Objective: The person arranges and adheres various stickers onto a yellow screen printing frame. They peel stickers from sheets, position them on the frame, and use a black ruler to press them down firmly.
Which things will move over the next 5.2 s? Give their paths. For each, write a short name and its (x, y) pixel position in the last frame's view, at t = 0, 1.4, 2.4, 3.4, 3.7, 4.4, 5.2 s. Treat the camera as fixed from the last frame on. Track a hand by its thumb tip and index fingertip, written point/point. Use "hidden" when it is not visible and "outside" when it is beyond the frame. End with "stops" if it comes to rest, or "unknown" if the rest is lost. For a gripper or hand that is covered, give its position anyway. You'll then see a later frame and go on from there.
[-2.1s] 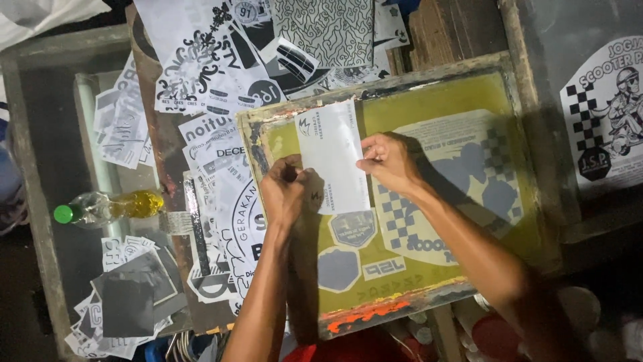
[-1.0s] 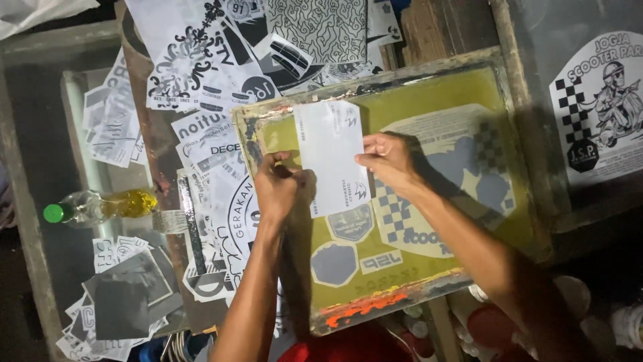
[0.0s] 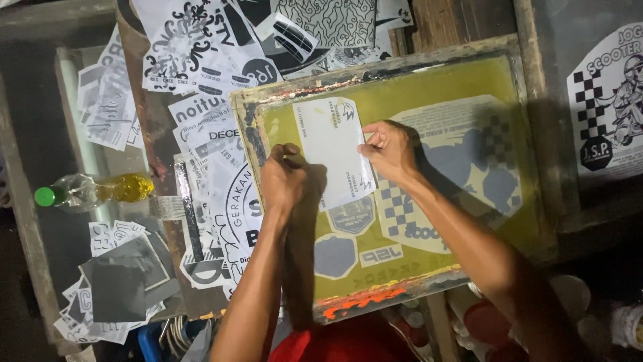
white translucent sheet with small logos: (335, 152) (334, 153) (334, 152) (304, 178) (217, 182) (210, 197) (209, 185)
small sheet with four black logos: (224, 81) (224, 81) (224, 81) (224, 81) (224, 81) (231, 89) (325, 105)
left hand: (300, 168)/(301, 157) (296, 167)/(297, 153) (297, 170)/(298, 155) (277, 202)/(267, 186) (201, 206)/(193, 202) (199, 218)/(193, 214) (198, 213)/(190, 206)
right hand: (365, 148)/(364, 131) (363, 148)/(364, 131) (364, 148)/(364, 131) (337, 180)/(337, 150) (267, 108)/(260, 85) (220, 68)/(217, 77) (353, 109)/(352, 114)

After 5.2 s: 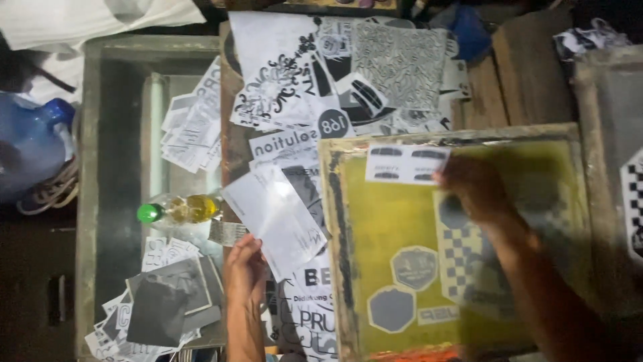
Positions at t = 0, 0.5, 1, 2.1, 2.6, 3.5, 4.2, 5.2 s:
white translucent sheet with small logos: (275, 219) (277, 222) (270, 187) (266, 169) stops
small sheet with four black logos: (406, 164) (436, 191) (415, 185) (470, 202) (394, 330) outside outside outside
left hand: (260, 245)/(252, 237) (265, 246)/(256, 240) (260, 210)/(253, 206) (277, 223)/(261, 218) (381, 340)/(369, 319) outside outside outside
right hand: (436, 173)/(432, 177) (465, 204)/(475, 218) (440, 198)/(447, 196) (498, 216)/(503, 222) (426, 340)/(425, 337) outside outside outside

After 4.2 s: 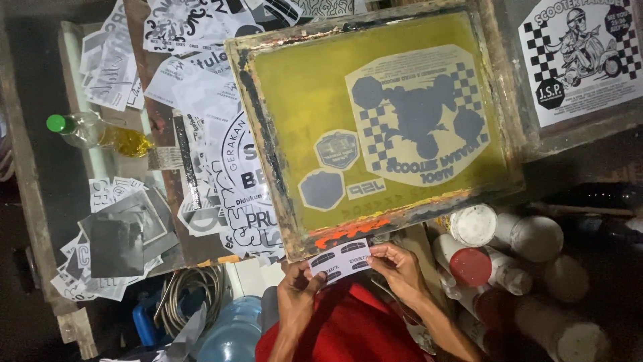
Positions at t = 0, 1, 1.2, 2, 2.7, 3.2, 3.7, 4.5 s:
small sheet with four black logos: (340, 260) (342, 246) (341, 244) (336, 227) (332, 220) (328, 224) (326, 241) (332, 239)
left hand: (321, 274)/(314, 266) (324, 259)/(317, 248) (323, 257)/(318, 248) (318, 243)/(312, 235) (312, 235)/(308, 230) (306, 235)/(304, 230) (304, 253)/(303, 244) (312, 249)/(308, 240)
right hand: (368, 261)/(368, 254) (372, 247)/(372, 241) (370, 245)/(371, 239) (367, 225)/(365, 220) (362, 216)/(360, 211) (361, 226)/(359, 221) (356, 237)/(356, 233) (365, 222)/(363, 215)

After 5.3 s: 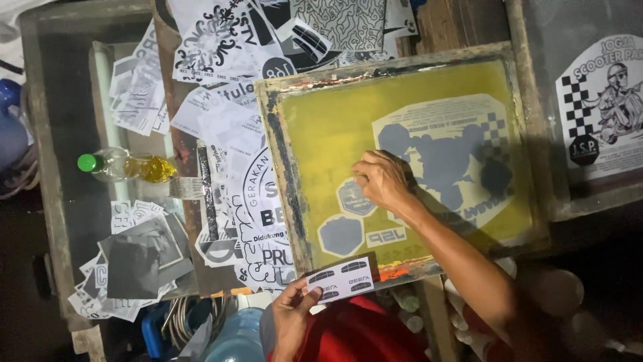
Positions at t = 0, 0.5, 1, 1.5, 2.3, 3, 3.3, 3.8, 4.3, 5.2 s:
polygonal badge cutout with lettering: (356, 197) (356, 196) (356, 197) (350, 159) (406, 74) (401, 101) (404, 96) (391, 102) (380, 99) (362, 193)
right hand: (356, 177)/(354, 170) (360, 180)/(355, 174) (359, 181)/(358, 179) (370, 152)/(370, 149) (428, 85)/(440, 71) (411, 125)/(420, 113) (418, 121)/(423, 111) (400, 125)/(407, 118) (389, 122)/(398, 115) (364, 177)/(353, 179)

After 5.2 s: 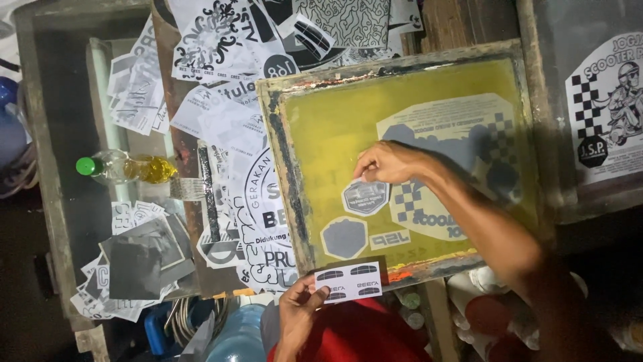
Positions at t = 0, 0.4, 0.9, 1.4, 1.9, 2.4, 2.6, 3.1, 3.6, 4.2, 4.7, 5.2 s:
small sheet with four black logos: (348, 283) (346, 283) (346, 283) (346, 289) (324, 259) (332, 133) stops
polygonal badge cutout with lettering: (365, 195) (362, 195) (369, 189) (378, 201) (414, 226) (407, 228) (401, 219) (294, 228) (248, 244) (267, 247) (318, 252) (341, 258)
left hand: (327, 290)/(325, 275) (326, 290)/(323, 275) (326, 290)/(322, 276) (325, 294)/(323, 280) (298, 273)/(296, 267) (318, 146)/(310, 134) (298, 171)/(271, 149) (276, 243)/(252, 217) (231, 261)/(211, 242) (250, 262)/(236, 243) (300, 265)/(292, 243) (323, 265)/(314, 244)
right hand: (367, 178)/(356, 181) (363, 178)/(356, 176) (384, 180)/(378, 171) (398, 205)/(401, 193) (425, 210)/(421, 204) (417, 214)/(413, 205) (409, 206)/(403, 196) (345, 249)/(350, 224) (325, 277)/(334, 233) (397, 233)/(396, 227) (395, 238)/(389, 225) (394, 237)/(388, 225)

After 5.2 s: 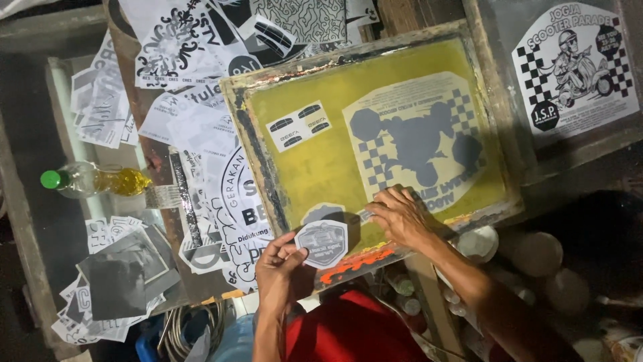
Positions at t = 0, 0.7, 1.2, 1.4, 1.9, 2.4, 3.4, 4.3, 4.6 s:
polygonal badge cutout with lettering: (321, 243) (323, 249) (336, 250) (364, 237) (369, 223) (371, 222) (367, 221) (333, 181) (333, 182)
left hand: (305, 252)/(294, 233) (306, 256)/(296, 240) (321, 260)/(311, 241) (350, 245)/(340, 232) (358, 234)/(352, 225) (360, 236)/(355, 226) (351, 235)/(347, 232) (319, 194)/(316, 189) (319, 195)/(316, 191)
right hand: (373, 219)/(366, 208) (372, 217)/(365, 206) (380, 214)/(380, 208) (392, 233)/(387, 226) (391, 223)/(398, 215) (392, 221)/(400, 215) (389, 220)/(398, 212) (356, 179)/(360, 173) (356, 181)/(359, 175)

